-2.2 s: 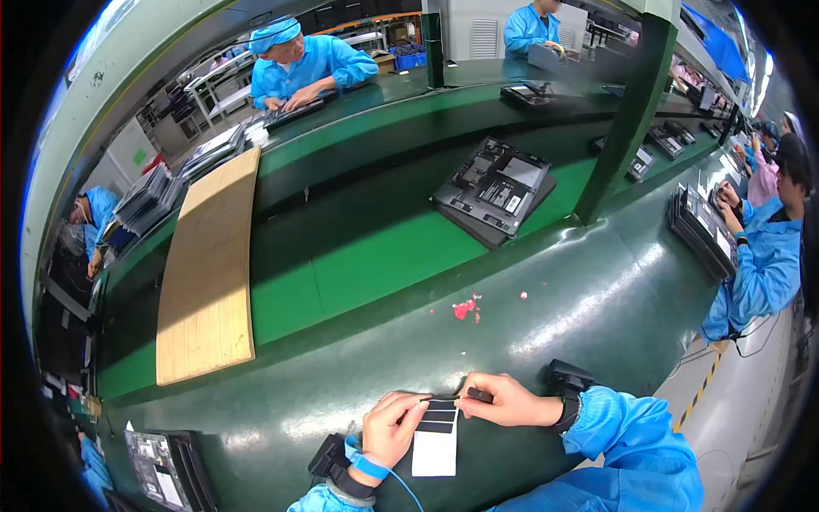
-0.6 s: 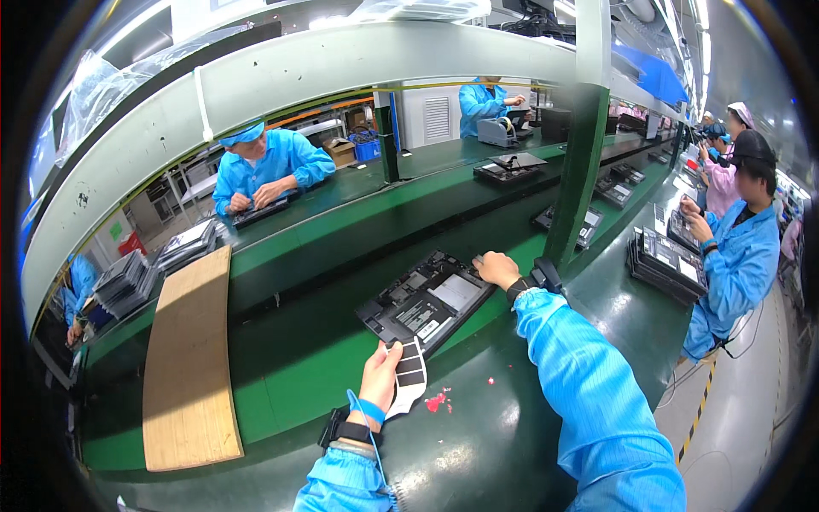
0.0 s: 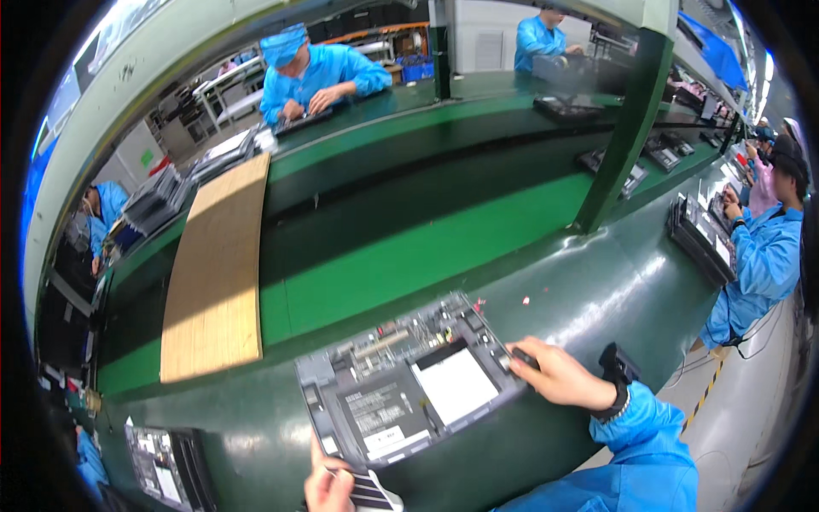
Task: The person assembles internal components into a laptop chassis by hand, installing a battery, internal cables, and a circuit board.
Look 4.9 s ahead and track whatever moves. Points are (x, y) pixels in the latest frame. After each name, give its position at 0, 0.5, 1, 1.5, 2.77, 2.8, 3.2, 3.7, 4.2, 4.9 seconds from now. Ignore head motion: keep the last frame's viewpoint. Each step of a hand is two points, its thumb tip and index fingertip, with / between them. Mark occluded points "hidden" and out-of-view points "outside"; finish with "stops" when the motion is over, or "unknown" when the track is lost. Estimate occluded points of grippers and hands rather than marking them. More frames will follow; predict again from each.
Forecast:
black tweezers: (522, 357) (546, 396) (486, 416) (474, 407) (480, 391) (479, 391) (477, 393) (494, 413) (485, 414) (477, 320)
white backing sheet of black tape strips: (371, 494) outside (425, 469) (420, 476) (412, 474) (412, 473) (417, 474) (443, 478) (440, 479) (428, 440)
open laptop chassis with battery: (409, 381) (426, 416) stops
left hand: (348, 471)/(351, 464) (398, 479)/(394, 470) (425, 432)/(429, 421) (426, 437)/(426, 430) (426, 437)/(423, 431) (426, 437)/(423, 431) (430, 440)/(424, 434) (438, 441)/(436, 431) (442, 443)/(438, 439) (455, 397)/(447, 394)
right hand: (513, 366)/(508, 349) (520, 399)/(516, 411) (466, 432)/(448, 414) (455, 427)/(443, 408) (454, 405)/(457, 394) (453, 403)/(457, 393) (457, 405)/(459, 395) (477, 429)/(469, 412) (467, 431)/(456, 418) (470, 337)/(470, 331)

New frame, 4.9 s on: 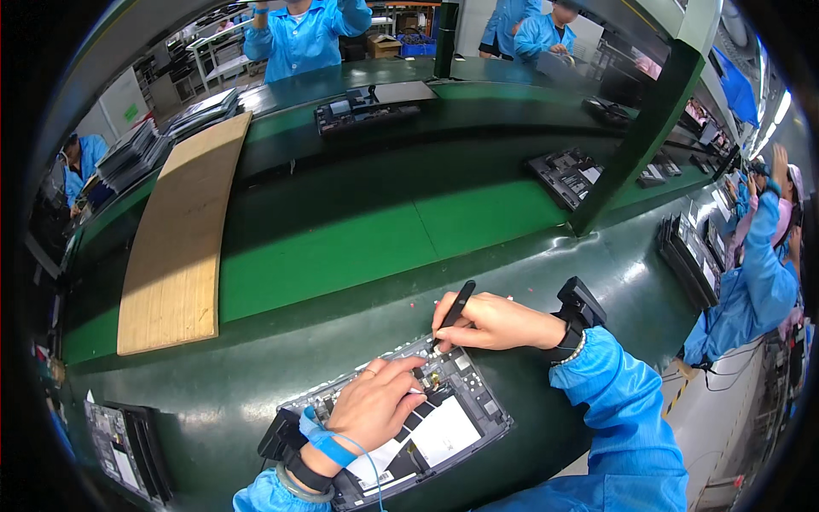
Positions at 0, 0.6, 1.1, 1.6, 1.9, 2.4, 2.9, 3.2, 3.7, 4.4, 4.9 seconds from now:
black tweezers: (453, 314) (441, 313) (461, 300) (446, 401) (431, 412) (412, 381) (392, 380) (385, 376) (381, 378) (412, 344) (426, 325)
white backing sheet of black tape strips: (390, 442) (391, 438) (399, 432) (379, 477) (373, 483) (321, 471) (330, 469) (332, 473) (331, 474) (341, 477) (345, 478)
left hand: (422, 397)/(413, 393) (422, 403)/(417, 397) (419, 393)/(411, 385) (393, 436)/(390, 431) (386, 444)/(384, 441) (343, 434)/(337, 428) (343, 433)/(334, 424) (340, 435)/(331, 430) (342, 434)/(333, 428) (338, 442)/(332, 438) (345, 444)/(338, 441)
right hand: (444, 333)/(444, 326) (436, 336)/(435, 328) (443, 323)/(439, 312) (425, 422)/(414, 409) (413, 434)/(401, 419) (390, 398)/(388, 384) (370, 393)/(374, 380) (359, 388)/(370, 380) (358, 390)/(369, 381) (387, 362)/(393, 352) (408, 331)/(412, 326)

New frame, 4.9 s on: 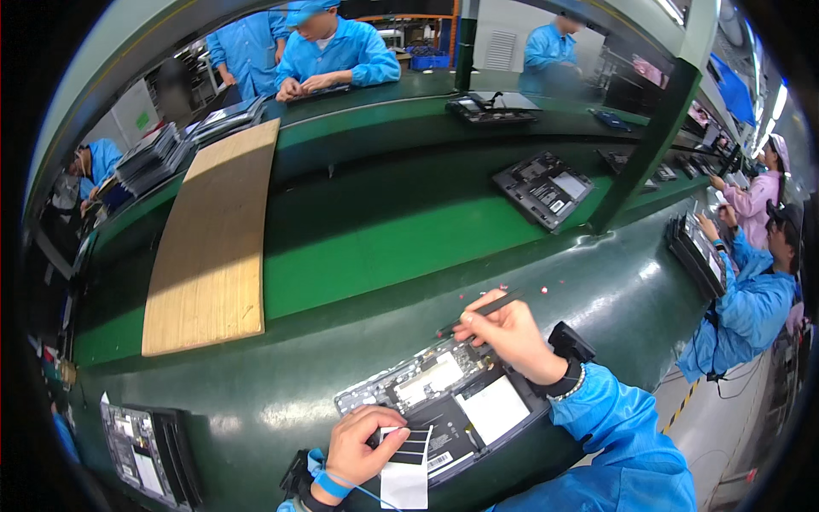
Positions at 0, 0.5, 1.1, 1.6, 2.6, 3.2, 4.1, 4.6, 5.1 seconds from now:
black tweezers: (480, 312) (524, 287) (551, 367) (460, 310) hidden hidden (573, 362) (507, 390) (492, 389)
white backing sheet of black tape strips: (406, 466) (402, 459) (389, 490) (325, 466) (365, 360) (418, 249) (399, 471) (437, 457) (436, 461)
open laptop chassis with battery: (440, 404) (440, 404) (444, 400) (351, 362) (241, 204) stops
open laptop chassis with battery: (543, 189) (543, 189) (543, 189) (543, 189) (502, 200) (456, 219) (460, 409) stops
left hand: (405, 432)/(397, 429) (379, 430)/(374, 428) (357, 475)/(363, 472) (284, 449)/(289, 445) (358, 323)/(355, 318) (406, 229)/(409, 231) (383, 443)/(375, 440) (441, 421)/(435, 411) (445, 424)/(437, 418)
right hand: (465, 318)/(466, 314) (513, 292)/(515, 285) (554, 378)/(547, 369) (456, 332)/(458, 337) (540, 166)/(541, 161) (500, 194)/(504, 192) (566, 354)/(556, 378) (488, 404)/(474, 389) (473, 410)/(462, 396)

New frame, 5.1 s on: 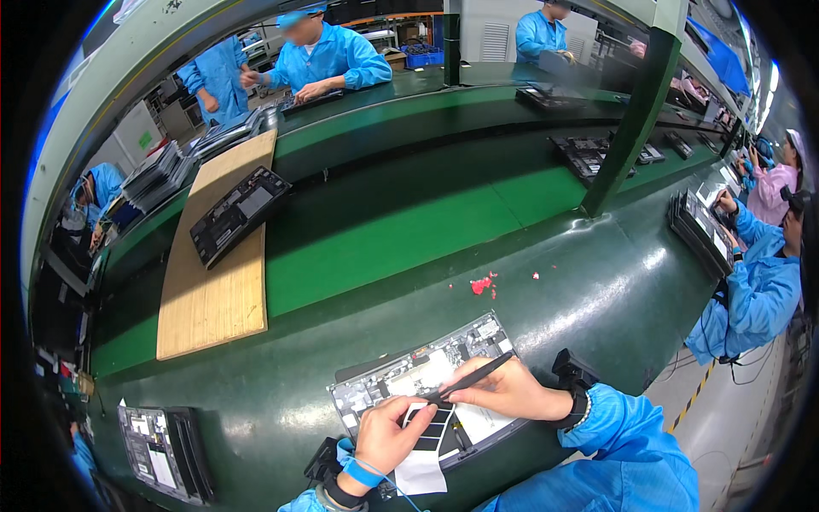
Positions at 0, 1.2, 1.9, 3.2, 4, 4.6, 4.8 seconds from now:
black tweezers: (475, 376) (483, 368) (503, 380) (492, 299) (483, 300) (507, 348) (492, 370)
white backing sheet of black tape strips: (424, 448) (419, 457) (442, 449) (443, 418) (444, 418) (439, 438) (429, 449)
left hand: (431, 411)/(425, 405) (436, 421)/(431, 414) (451, 414)/(447, 406) (465, 390)/(461, 382) (469, 389)/(462, 379) (455, 406)/(449, 395) (444, 414)/(440, 406)
right hand: (456, 397)/(445, 383) (463, 382)/(470, 370) (486, 393)/(485, 375) (486, 320)/(484, 315) (478, 324)/(474, 313) (489, 370)/(483, 353) (472, 392)/(464, 376)

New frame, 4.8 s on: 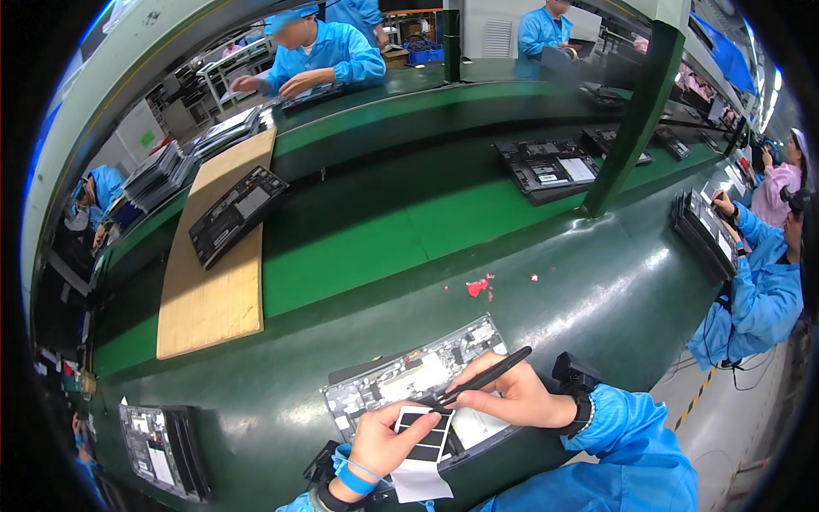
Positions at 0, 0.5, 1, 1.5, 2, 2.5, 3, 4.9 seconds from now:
black tweezers: (485, 376) (464, 397) (438, 356) (429, 356) (426, 361) (462, 323) (446, 331) (360, 183)
white backing sheet of black tape strips: (421, 453) (403, 464) (372, 456) (366, 456) (361, 458) (358, 461) (352, 460) (255, 399)
open laptop chassis with battery: (426, 396) (426, 396) (426, 396) (426, 396) (426, 396) (426, 396) (426, 396) (295, 267)
left hand: (436, 419)/(433, 411) (415, 433)/(411, 429) (387, 427)/(381, 418) (386, 416)/(382, 407) (381, 424)/(374, 415) (382, 420)/(378, 413) (345, 426)/(347, 422) (235, 378)/(233, 359)
right hand: (464, 398)/(457, 382) (439, 419)/(435, 406) (418, 374)/(418, 362) (408, 371)/(418, 360) (403, 376)/(415, 366) (439, 334)/(445, 325) (425, 347)/(434, 338) (356, 202)/(355, 217)

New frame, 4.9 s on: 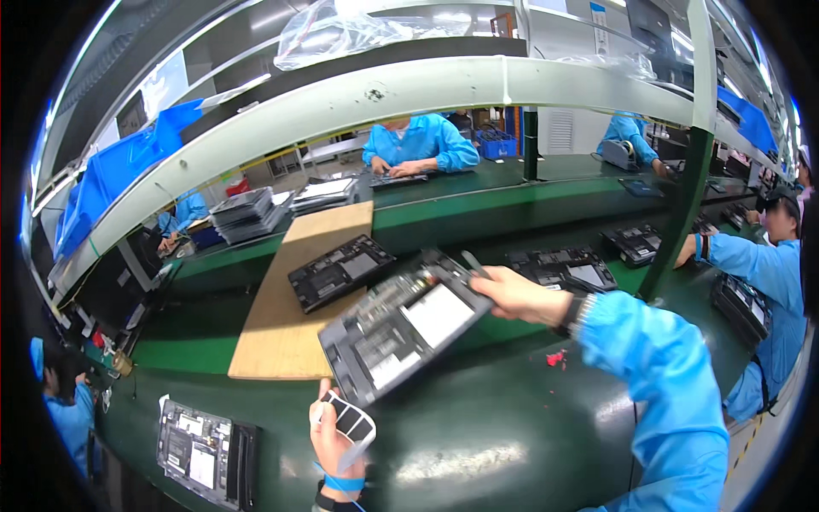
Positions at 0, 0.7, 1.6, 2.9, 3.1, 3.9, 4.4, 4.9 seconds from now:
black tweezers: (476, 266) (555, 241) (590, 422) (549, 425) (548, 425) (546, 416) (562, 412) (558, 425)
white backing sheet of black tape strips: (351, 429) (395, 402) outside (482, 489) (480, 488) (472, 489) (478, 488) (485, 489)
open laptop chassis with battery: (404, 326) (340, 261) stops
open laptop chassis with battery: (561, 271) (542, 279) (514, 424) (498, 435) stops
left hand: (335, 408)/(336, 391) (393, 371)/(392, 368) (436, 506)/(438, 508) (504, 462)/(498, 458) (505, 462)/(499, 458) (502, 462)/(499, 457) (509, 465)/(507, 459) (510, 459)/(505, 456)
right hand: (472, 281)/(468, 292) (550, 241)/(556, 242) (579, 426)/(577, 418) (531, 443)/(523, 432) (529, 443)/(523, 434) (527, 424)/(533, 419) (550, 419)/(552, 408) (543, 438)/(537, 429)

